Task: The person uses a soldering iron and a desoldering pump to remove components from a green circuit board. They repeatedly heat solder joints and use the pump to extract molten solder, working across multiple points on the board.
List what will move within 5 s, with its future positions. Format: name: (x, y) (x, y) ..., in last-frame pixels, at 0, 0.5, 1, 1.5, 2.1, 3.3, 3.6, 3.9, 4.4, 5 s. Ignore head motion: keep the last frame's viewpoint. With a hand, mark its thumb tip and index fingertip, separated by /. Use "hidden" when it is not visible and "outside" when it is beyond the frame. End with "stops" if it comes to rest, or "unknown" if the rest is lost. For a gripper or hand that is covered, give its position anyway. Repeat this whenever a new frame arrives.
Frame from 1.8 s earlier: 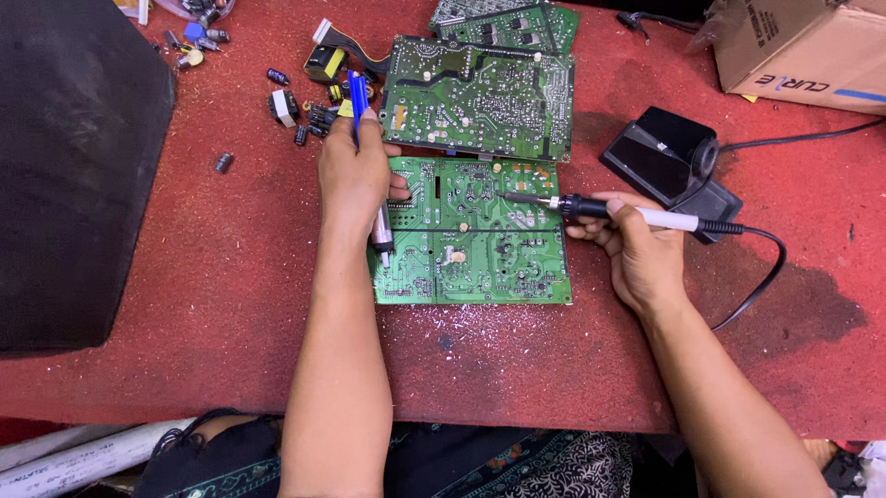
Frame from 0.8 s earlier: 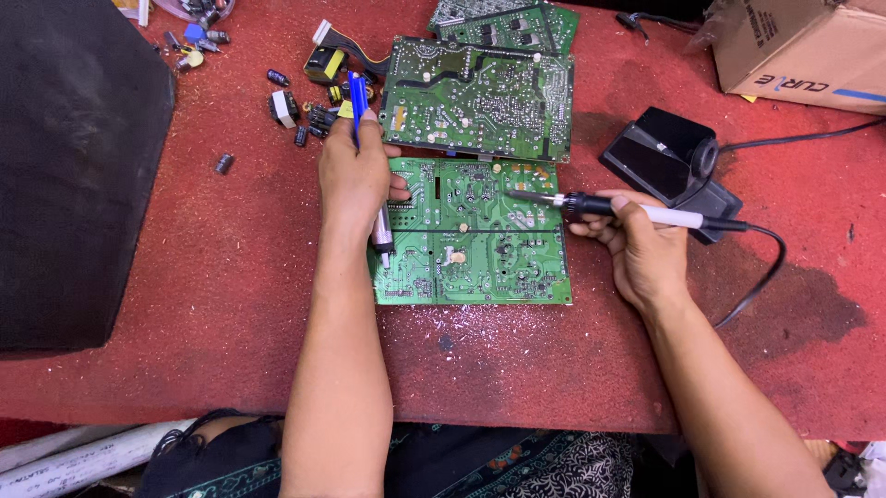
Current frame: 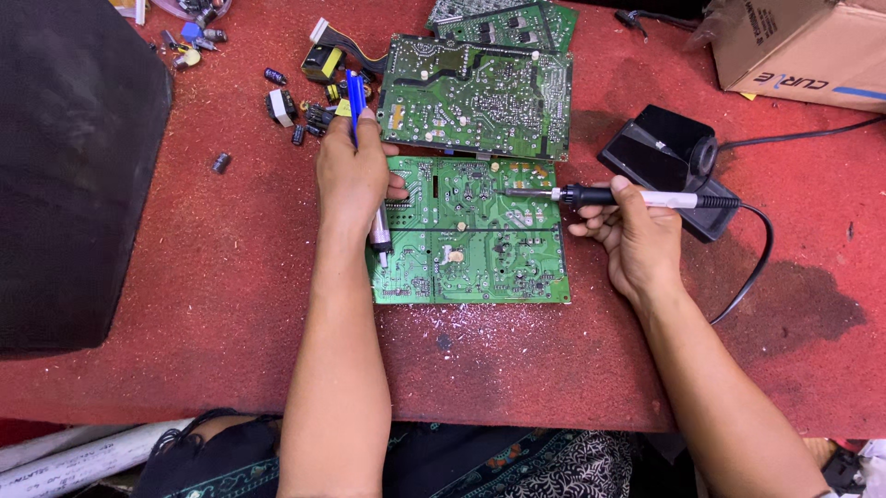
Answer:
soldering iron with white and black handle: (620, 196) (620, 196) (622, 196) (622, 199) (620, 195) (617, 177) (622, 179) (622, 181) stops
right hand: (613, 182)/(594, 186) (612, 180)/(594, 187) (615, 179)/(595, 187) (615, 182)/(595, 190) (613, 179)/(592, 185) (609, 159)/(588, 173) (614, 162)/(595, 174) (613, 164)/(594, 177) stops

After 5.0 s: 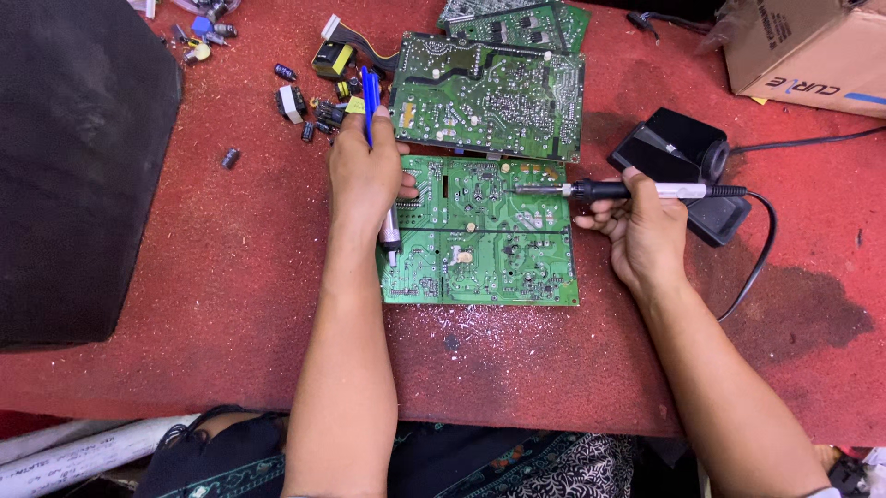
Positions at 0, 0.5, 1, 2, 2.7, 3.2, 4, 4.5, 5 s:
soldering iron with white and black handle: (633, 190) (634, 187) (637, 192) (634, 191) (638, 189) (634, 188) (632, 187) (635, 189) (683, 222)
right hand: (625, 171)/(603, 184) (624, 168)/(601, 181) (629, 173)/(606, 184) (625, 173)/(603, 183) (630, 171)/(607, 179) (626, 171)/(604, 181) (623, 167)/(601, 179) (627, 171)/(604, 182) (670, 202)/(658, 217)

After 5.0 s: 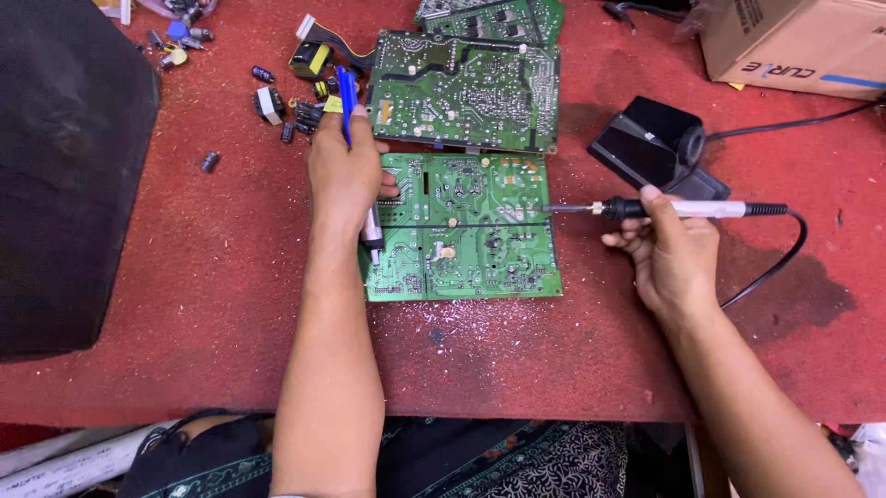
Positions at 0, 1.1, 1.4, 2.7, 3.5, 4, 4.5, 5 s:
soldering iron with white and black handle: (662, 209) (657, 266) (643, 269) (611, 317) (642, 271) (646, 265) (642, 268) (639, 259)
blue and silver desoldering pump: (360, 166) (389, 199) (400, 197) (415, 199) stops
left hand: (355, 113)/(367, 128) (350, 184)/(366, 152) (369, 185)/(388, 151) (394, 183)/(406, 158) stops
right hand: (649, 189)/(638, 205) (634, 246)/(630, 246) (601, 252)/(605, 251) (566, 296)/(576, 286) (616, 256)/(612, 256) (621, 249)/(616, 246) (607, 248)/(605, 244) (617, 244)/(614, 242)

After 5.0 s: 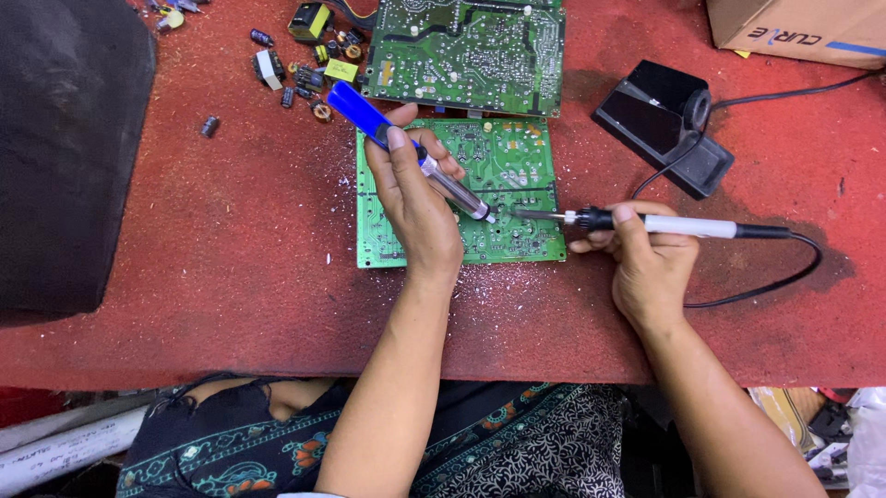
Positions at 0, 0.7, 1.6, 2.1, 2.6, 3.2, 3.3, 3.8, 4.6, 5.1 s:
soldering iron with white and black handle: (642, 223) (642, 218) (635, 214) (634, 225) (634, 233) (633, 238) (636, 241) (641, 245) (644, 237) (647, 235)
right hand: (621, 208)/(617, 206) (618, 204)/(614, 206) (614, 201)/(607, 204) (605, 216)/(601, 207) (594, 236)/(599, 215) (597, 244)/(606, 222) (599, 246)/(608, 225) (602, 249)/(613, 229) (609, 239)/(607, 218) (617, 234)/(613, 215)

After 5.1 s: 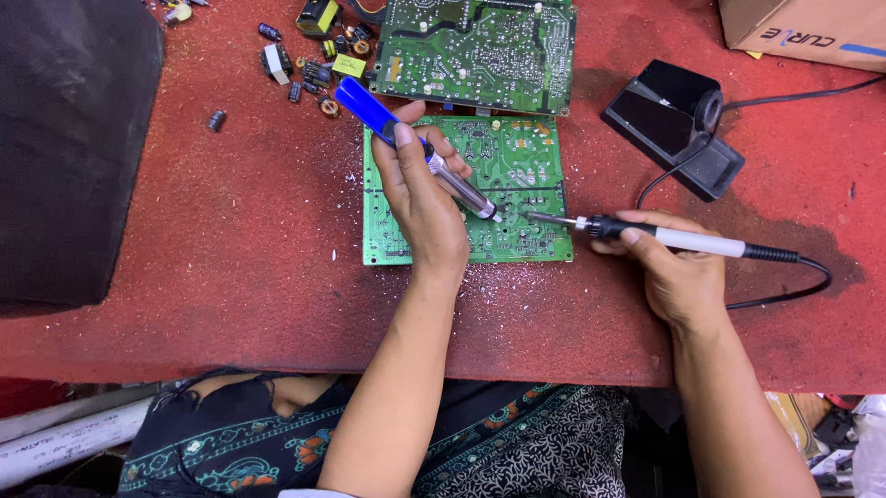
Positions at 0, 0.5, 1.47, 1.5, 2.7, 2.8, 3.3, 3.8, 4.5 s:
soldering iron with white and black handle: (655, 235) (647, 234) (651, 231) (651, 230) (652, 222) (651, 221) (649, 233) (640, 251) (627, 270)
right hand: (625, 234)/(620, 215) (614, 233)/(611, 211) (622, 226)/(615, 210) (621, 226)/(615, 211) (620, 202)/(621, 203) (618, 202)/(621, 205) (616, 211)/(621, 218) (602, 221)/(610, 232) (590, 233)/(601, 247)

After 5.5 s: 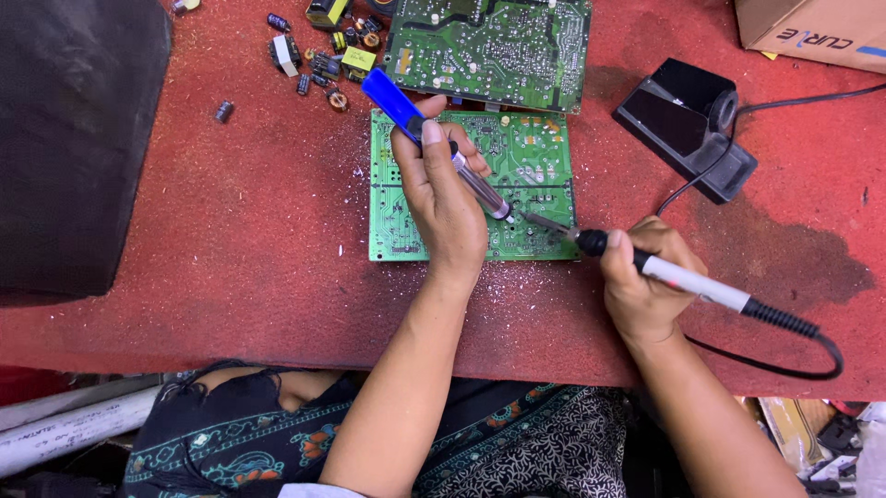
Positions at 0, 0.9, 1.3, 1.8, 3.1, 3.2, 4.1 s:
soldering iron with white and black handle: (649, 266) (663, 231) (660, 243) (641, 269) (663, 217) (664, 216) (661, 183)
right hand: (618, 230)/(625, 246) (632, 204)/(630, 222) (624, 211)/(625, 231) (603, 231)/(613, 249) (629, 191)/(627, 211) (629, 189)/(627, 209) (628, 165)/(627, 183)

